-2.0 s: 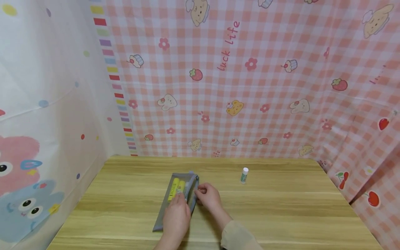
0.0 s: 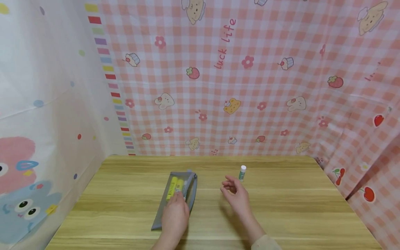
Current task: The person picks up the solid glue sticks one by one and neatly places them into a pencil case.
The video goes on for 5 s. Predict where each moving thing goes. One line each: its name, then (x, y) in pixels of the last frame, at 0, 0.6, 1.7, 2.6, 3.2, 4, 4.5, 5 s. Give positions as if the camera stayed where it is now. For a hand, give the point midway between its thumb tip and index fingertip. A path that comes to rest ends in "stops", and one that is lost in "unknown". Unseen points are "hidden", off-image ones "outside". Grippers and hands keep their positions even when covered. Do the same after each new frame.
green glue stick with white cap: (242, 173) (242, 173) (242, 173) (242, 173) (242, 173) (240, 174) (234, 177) (221, 182)
right hand: (221, 180) (234, 176) (246, 170) (242, 169) (240, 168) (239, 169) (233, 171) (221, 174)

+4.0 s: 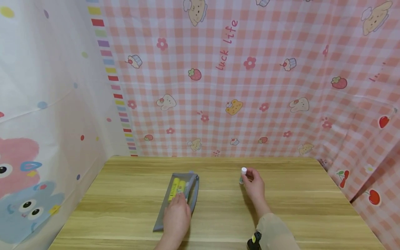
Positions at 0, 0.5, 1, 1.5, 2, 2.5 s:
green glue stick with white cap: (242, 176) (236, 178) (223, 183) (208, 188) (199, 192) (195, 193)
right hand: (241, 170) (235, 172) (222, 176) (208, 179) (199, 183) (195, 184)

